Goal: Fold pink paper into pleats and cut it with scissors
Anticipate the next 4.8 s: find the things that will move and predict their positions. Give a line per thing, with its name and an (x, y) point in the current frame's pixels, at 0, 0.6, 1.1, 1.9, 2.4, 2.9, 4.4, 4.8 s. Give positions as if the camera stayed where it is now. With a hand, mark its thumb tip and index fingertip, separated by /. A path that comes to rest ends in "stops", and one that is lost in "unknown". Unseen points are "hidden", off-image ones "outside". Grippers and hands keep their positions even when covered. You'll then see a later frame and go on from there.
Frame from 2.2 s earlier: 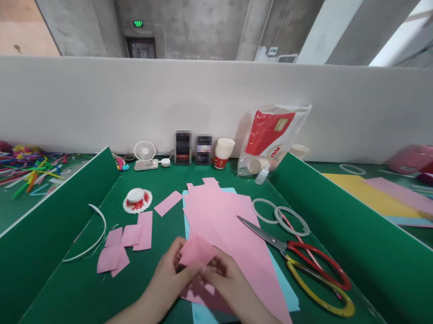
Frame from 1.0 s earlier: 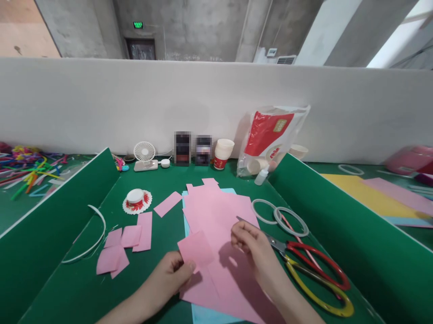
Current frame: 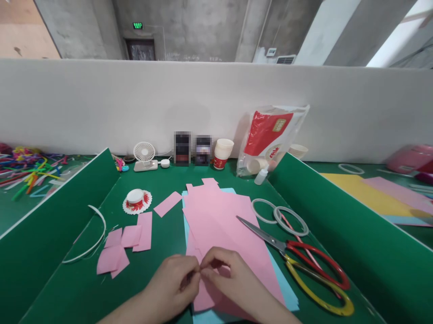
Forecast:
small pink paper square: (201, 282) (193, 263) (201, 274) (209, 276) (197, 272) (195, 268) (200, 280) (196, 271)
left hand: (196, 271)/(194, 288) (187, 245)/(184, 258) (202, 258)/(192, 272) (197, 258)/(187, 273) (203, 264)/(195, 276) (201, 263)/(203, 266) (205, 275)/(200, 279) (202, 264)/(200, 267)
right hand: (206, 270)/(201, 276) (214, 251)/(215, 252) (199, 253)/(206, 267) (210, 252)/(217, 264) (205, 255)/(210, 265) (204, 254)/(213, 267) (211, 266)/(218, 274) (206, 254)/(212, 263)

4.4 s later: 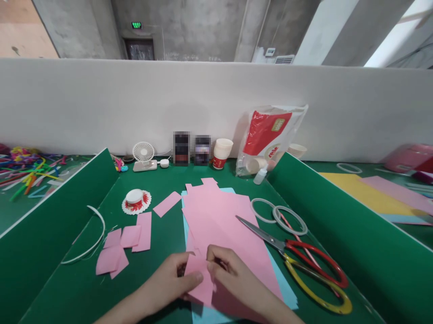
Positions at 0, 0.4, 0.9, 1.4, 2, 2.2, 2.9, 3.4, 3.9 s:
small pink paper square: (199, 280) (195, 270) (194, 277) (197, 283) (199, 287) (199, 285) (198, 280) (200, 286) (197, 285)
left hand: (205, 275)/(200, 279) (201, 264)/(200, 267) (201, 259)/(199, 273) (197, 265)/(199, 278) (196, 263)/(196, 275) (194, 265)/(195, 278) (194, 261)/(195, 274) (191, 267)/(194, 279) (193, 258)/(193, 270)
right hand: (211, 266)/(218, 274) (205, 253)/(211, 263) (203, 260)/(203, 271) (205, 267)/(206, 277) (206, 262)/(206, 274) (206, 263)/(206, 275) (205, 262)/(202, 272) (202, 268)/(200, 279) (200, 262)/(200, 269)

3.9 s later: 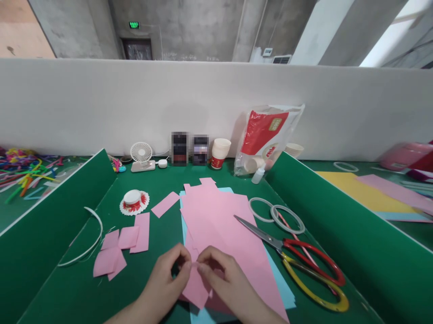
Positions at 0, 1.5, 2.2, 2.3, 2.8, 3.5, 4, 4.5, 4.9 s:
small pink paper square: (195, 286) (194, 281) (195, 271) (195, 273) (198, 273) (201, 273) (204, 278) (194, 280) (195, 285)
left hand: (191, 259)/(191, 271) (195, 254)/(195, 266) (196, 252)/(182, 268) (198, 254)/(183, 270) (194, 251)/(184, 269) (195, 257)/(178, 272) (195, 256)/(179, 273) (196, 253)/(192, 266) (198, 259)/(191, 275)
right hand: (198, 262)/(198, 270) (195, 262)/(192, 270) (201, 253)/(204, 264) (198, 255)/(202, 266) (203, 250)/(209, 262) (203, 251)/(206, 260) (205, 249)/(208, 261) (193, 267)/(192, 260) (195, 259)/(201, 274)

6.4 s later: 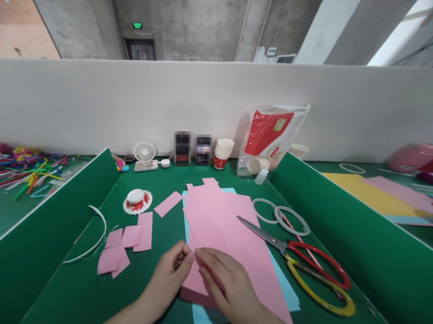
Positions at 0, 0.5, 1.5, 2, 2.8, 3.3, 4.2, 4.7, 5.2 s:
small pink paper square: (195, 276) (196, 284) (197, 285) (197, 286) (198, 286) (199, 287) (201, 284) (202, 285) (199, 280)
left hand: (197, 251)/(190, 265) (199, 257)/(194, 272) (201, 257)/(196, 270) (201, 258)/(192, 271) (198, 258)/(192, 270) (198, 255)/(190, 268) (197, 257)/(191, 271) (198, 262)/(190, 275) (193, 258)/(185, 270)
right hand: (207, 267)/(195, 254) (204, 267)/(199, 272) (202, 269)/(202, 267) (199, 265)/(205, 266) (202, 266)/(201, 265) (202, 266)/(202, 265) (201, 262)/(208, 277) (201, 264)/(209, 277) (216, 260)/(219, 266)

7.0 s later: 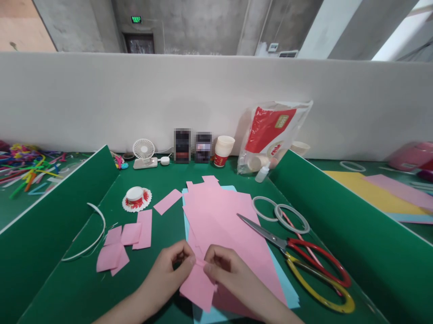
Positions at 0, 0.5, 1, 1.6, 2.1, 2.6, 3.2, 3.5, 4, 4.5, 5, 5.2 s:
small pink paper square: (199, 284) (200, 301) (192, 282) (196, 297) (198, 273) (199, 273) (203, 277) (204, 281) (205, 286) (214, 281) (212, 288) (210, 283)
left hand: (195, 255)/(190, 266) (191, 276)/(192, 287) (187, 261)/(184, 272) (196, 265)/(192, 275) (197, 256)/(196, 262) (197, 257)/(201, 257) (190, 266)/(199, 277) (192, 270)/(202, 285) (202, 258)/(198, 269) unknown
right hand: (204, 265)/(212, 273) (206, 279)/(203, 280) (213, 276)/(210, 276) (196, 274)/(202, 276) (204, 260)/(203, 255) (203, 254)/(203, 256) (205, 249)/(207, 258) (207, 256)/(211, 266) (206, 256)/(203, 267) (209, 255)/(208, 258) (209, 255)/(202, 252) (209, 264)/(201, 250)

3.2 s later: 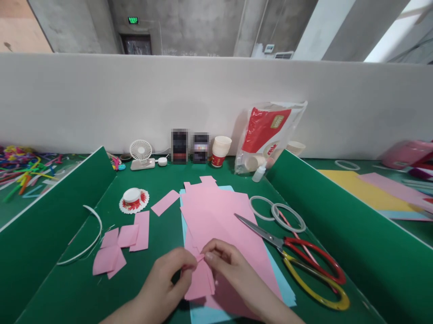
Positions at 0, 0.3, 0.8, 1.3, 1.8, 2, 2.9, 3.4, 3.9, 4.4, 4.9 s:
small pink paper square: (199, 279) (201, 283) (201, 287) (211, 282) (209, 289) (207, 285) (188, 241) (191, 244) (198, 254) (200, 266) (201, 264)
left hand: (187, 267)/(196, 278) (189, 272)/(199, 287) (198, 259)/(195, 270) unknown
right hand: (202, 251)/(204, 259) (204, 257)/(208, 267) (202, 258)/(200, 269) (205, 256)/(205, 259) (206, 256)/(199, 253) (206, 265)/(198, 251) (206, 258)/(198, 241) (202, 258)/(194, 260) (203, 255)/(199, 254) (200, 258)/(204, 267) (203, 265)/(203, 265)

